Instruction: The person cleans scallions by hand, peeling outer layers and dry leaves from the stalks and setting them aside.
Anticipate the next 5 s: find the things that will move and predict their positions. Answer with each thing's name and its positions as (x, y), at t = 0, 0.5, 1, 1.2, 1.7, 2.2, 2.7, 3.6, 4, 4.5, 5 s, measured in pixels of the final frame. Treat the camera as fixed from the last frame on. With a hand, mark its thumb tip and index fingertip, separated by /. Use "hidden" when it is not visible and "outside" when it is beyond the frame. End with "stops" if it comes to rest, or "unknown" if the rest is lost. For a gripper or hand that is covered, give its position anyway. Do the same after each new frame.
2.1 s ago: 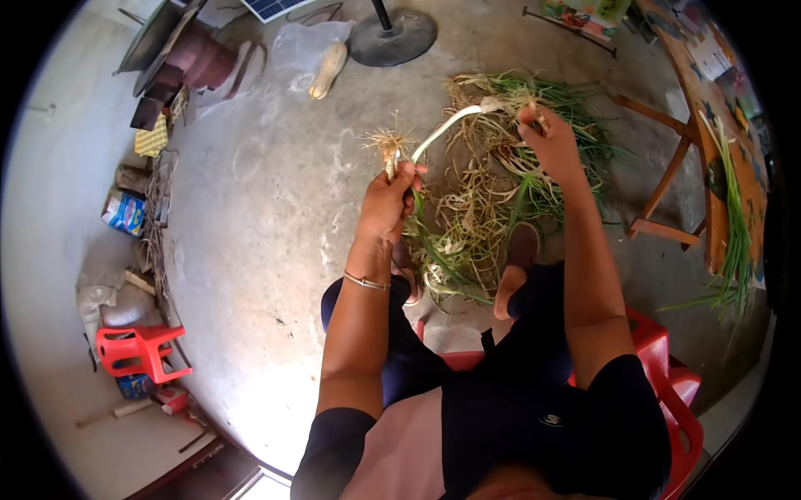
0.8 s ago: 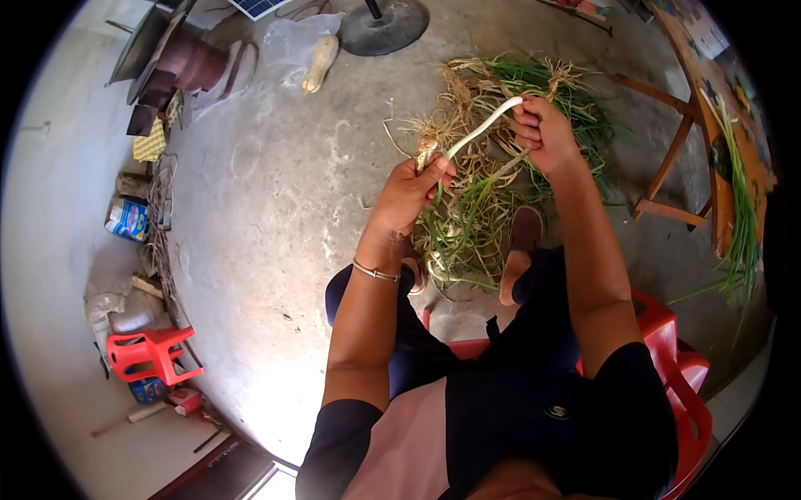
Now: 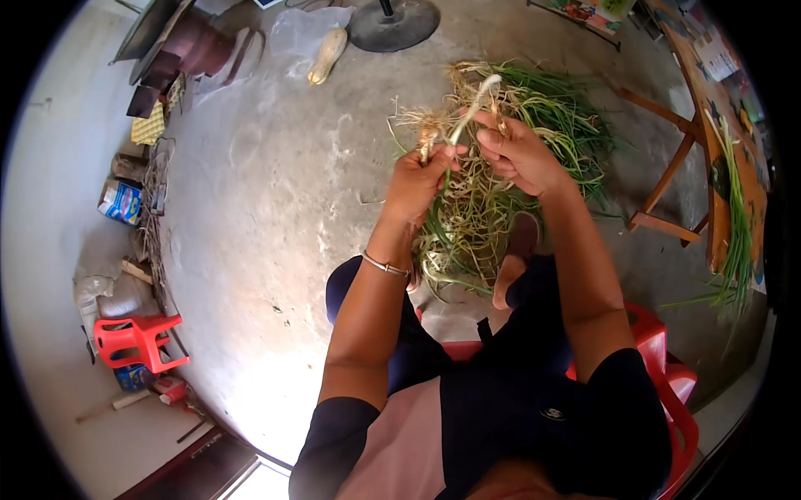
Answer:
scallion: (463, 125) (503, 109) (525, 123) (507, 133) (476, 145) (507, 123) (516, 118) (553, 105) (537, 109) (507, 122) (518, 119)
scallion: (425, 152) (455, 165) (444, 143) (442, 140) (449, 146) (463, 153) (467, 152) (448, 164) (452, 172) (465, 162) (450, 161)
scallion: (425, 150) (453, 169) (416, 151) (408, 152) (415, 156) (423, 157) (430, 159) (407, 174) (418, 181) (424, 172) (409, 169)
left hand: (452, 147)/(461, 154) (484, 183)/(482, 170) (446, 149)/(453, 144) (442, 146)/(446, 139) (452, 155)/(453, 152) (463, 169)/(459, 160) (464, 167)/(461, 159) (434, 185)/(440, 182) (440, 191)/(446, 185) (459, 173)/(460, 171) (440, 167)/(444, 177)
right hand: (484, 130)/(467, 118) (529, 96)/(522, 105) (507, 121)/(505, 136) (485, 130)/(486, 134) (457, 153)/(460, 143) (485, 130)/(487, 128) (490, 125)/(491, 123) (533, 111)/(529, 89) (522, 117)/(519, 111) (501, 131)/(501, 127) (514, 131)/(507, 119)

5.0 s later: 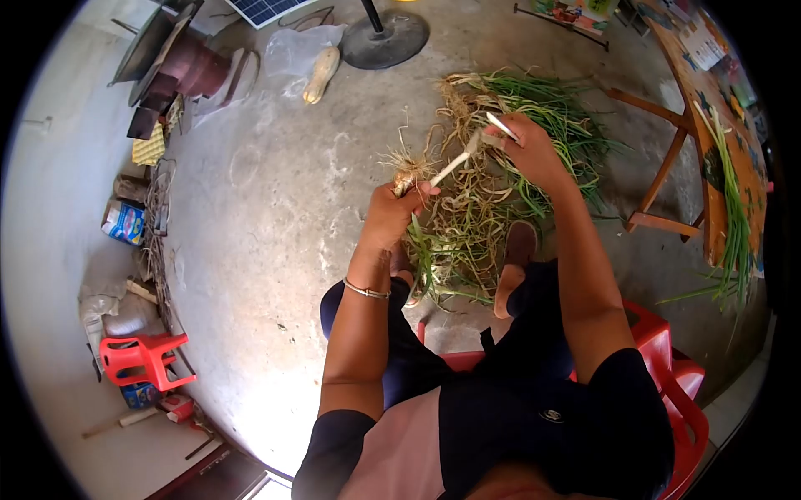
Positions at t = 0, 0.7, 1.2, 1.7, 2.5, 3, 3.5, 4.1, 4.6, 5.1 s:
scallion: (506, 130) (474, 152) (498, 159) (505, 161) (502, 137) (498, 133) (520, 161) (448, 177) (474, 157) (527, 163)
scallion: (441, 176) (437, 174) (454, 167) (459, 167) (463, 163) (460, 163) (412, 169) (407, 166) (408, 157) (383, 152)
scallion: (400, 187) (399, 184) (420, 180) (422, 179) (432, 179) (428, 181) (382, 183) (379, 170) (384, 171) (356, 172)
left hand: (430, 184)/(435, 193) (428, 179)/(430, 186) (450, 176)/(454, 186) (449, 175)/(455, 185) (456, 175)/(459, 187) (450, 182)/(452, 191) (404, 176)/(414, 189) (398, 156)/(415, 166) (405, 156)/(420, 161) (379, 159)/(391, 164)
right hand: (503, 142)/(495, 131) (473, 165)/(471, 162) (485, 135)/(477, 137) (495, 141)/(487, 142) (488, 136)/(485, 144) (486, 139)/(483, 147) (543, 115)/(541, 117) (425, 204)/(425, 195) (449, 170)/(444, 166) (558, 107)/(552, 102)

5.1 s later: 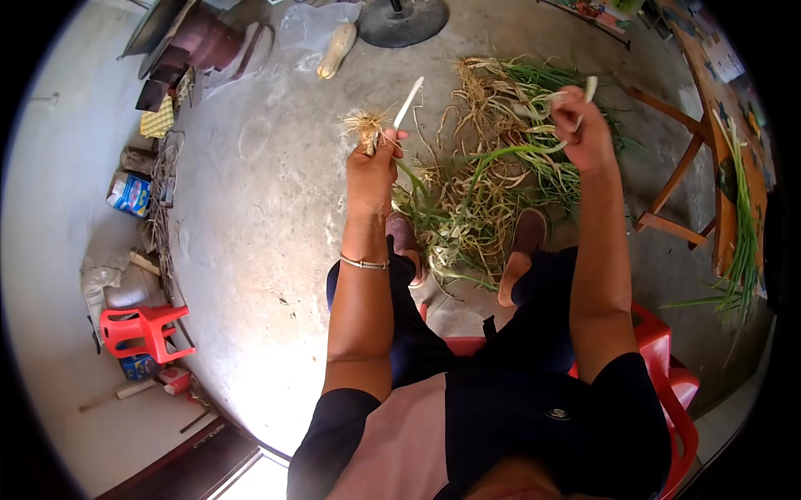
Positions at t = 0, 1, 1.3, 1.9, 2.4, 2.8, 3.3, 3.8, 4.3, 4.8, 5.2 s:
scallion: (544, 149) (579, 133) (613, 135) (612, 134) (607, 127) (598, 131) (456, 170) (500, 123) (481, 136) (499, 122) (511, 114)
scallion: (398, 125) (529, 135) (555, 161) (554, 157) (529, 117) (598, 136) (439, 162) (488, 121) (471, 127) (489, 117) (499, 106)
scallion: (369, 144) (456, 177) (437, 189) (428, 186) (376, 155) (388, 147) (413, 172) (462, 157) (452, 151) (458, 155) (461, 155)
left hand: (393, 132)/(405, 138) (482, 192)/(488, 185) (447, 212)/(454, 210) (444, 197)/(451, 199) (392, 150)/(405, 158) (400, 140)/(407, 127) (384, 129)/(414, 124) (445, 174)/(445, 168) (452, 166)/(452, 161) (458, 171)/(461, 166) (457, 167)/(455, 170)
right hand: (579, 95)/(574, 90) (600, 82)/(587, 76) (670, 117)/(661, 110) (668, 116)/(658, 110) (657, 106)/(648, 100) (659, 103)/(650, 101) (442, 201)/(445, 185) (466, 135)/(468, 137) (451, 161)/(459, 148) (475, 140)/(477, 128) (492, 127)/(492, 117)

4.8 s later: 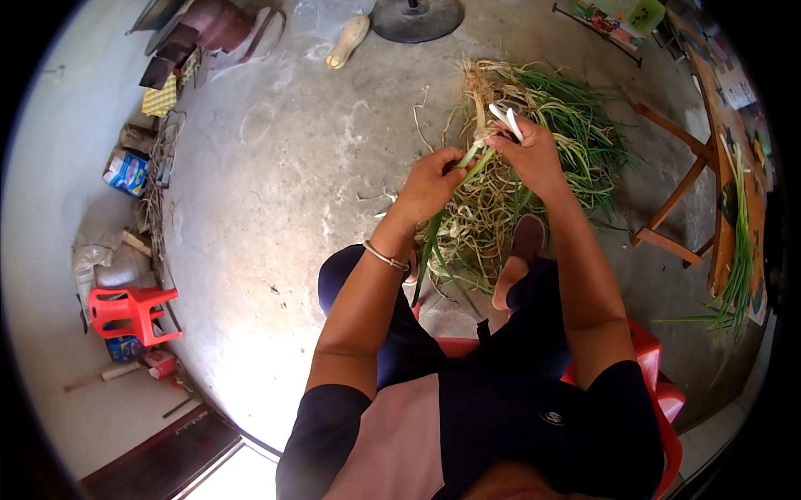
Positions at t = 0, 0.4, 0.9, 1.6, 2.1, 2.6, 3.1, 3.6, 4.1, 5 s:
scallion: (514, 126) (526, 119) (525, 122) (539, 121) (549, 114) (535, 128) (497, 144) (544, 148) (521, 130) (602, 137)
scallion: (504, 120) (515, 110) (511, 117) (528, 120) (539, 113) (526, 130) (488, 142) (540, 145) (510, 129) (589, 143)
scallion: (471, 155) (473, 155) (472, 152) (471, 161) (472, 164) (435, 155) (452, 156) (460, 154) (484, 162) (558, 157)
left hand: (469, 171)/(472, 166) (468, 167)/(466, 169) (466, 163)/(473, 166) (467, 166)/(472, 177) (470, 166)/(478, 176) (435, 156)/(444, 164) (451, 156)/(458, 166) (464, 155)/(473, 169) (490, 168)/(498, 171) (459, 198)/(461, 206)
right hand: (489, 141)/(491, 130) (507, 130)/(507, 120) (511, 143)/(503, 105) (520, 129)/(519, 122) (533, 125)/(533, 123) (532, 141)/(530, 132) (497, 150)/(491, 141) (541, 108)/(527, 111) (490, 135)/(477, 133) (688, 150)/(678, 142)

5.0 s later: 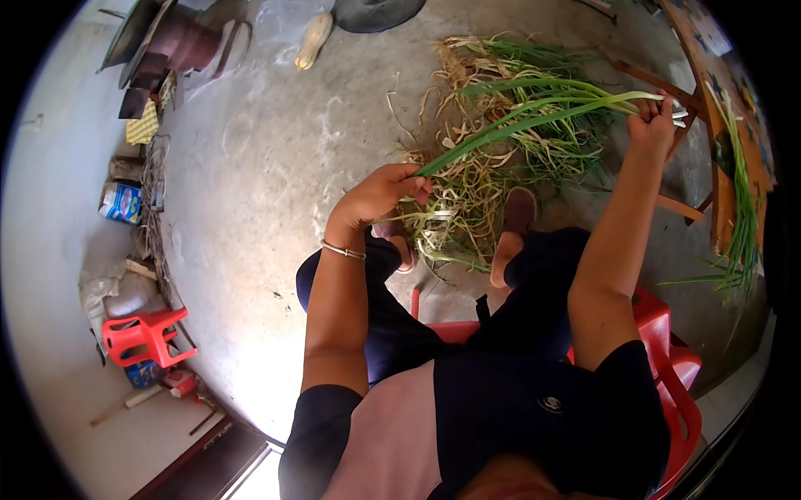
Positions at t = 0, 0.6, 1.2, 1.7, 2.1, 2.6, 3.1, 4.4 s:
scallion: (576, 97) (584, 99) (590, 116) hidden hidden hidden hidden hidden
scallion: (563, 105) (571, 104) (582, 113) hidden hidden hidden hidden hidden
scallion: (526, 124) (523, 122) (542, 107) hidden hidden hidden hidden hidden
scallion with roots and dry outer leaves: hidden hidden hidden hidden hidden hidden (539, 114) (534, 138)
left hand: (426, 182)/(430, 189) (386, 177)/(394, 186) (311, 146)/(312, 137) (409, 156)/(402, 133) (436, 183)/(438, 161) (436, 192)/(441, 167) (447, 198)/(455, 170) (479, 182)/(477, 160)
right hand: (671, 100)/(658, 92) (671, 105)/(660, 99) (680, 134)/(672, 129) unknown

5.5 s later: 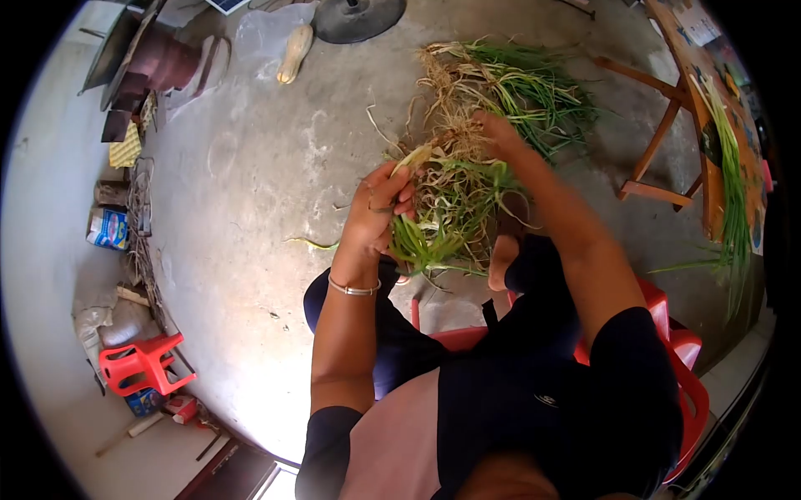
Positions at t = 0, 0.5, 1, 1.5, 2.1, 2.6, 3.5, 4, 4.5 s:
scallion with roots and dry outer leaves: (403, 187) (353, 150) (366, 159) (414, 182) (417, 155) (402, 162) (366, 184) (352, 186) (320, 194)
left hand: (408, 168)/(422, 171) (348, 167)/(366, 165) (368, 169)/(377, 153) (419, 176)/(421, 165) (418, 173)/(410, 160) (403, 166)/(413, 167) (357, 158)/(381, 151) (316, 151)/(336, 133) (230, 195)/(229, 180)
right hand: (474, 128)/(470, 114) (446, 155)/(446, 150) (497, 154)/(495, 143) (422, 148)/(418, 147) (414, 150)/(417, 149) (427, 147)/(427, 146) (442, 125)/(443, 132) (421, 181)/(406, 176) (430, 189)/(423, 196)

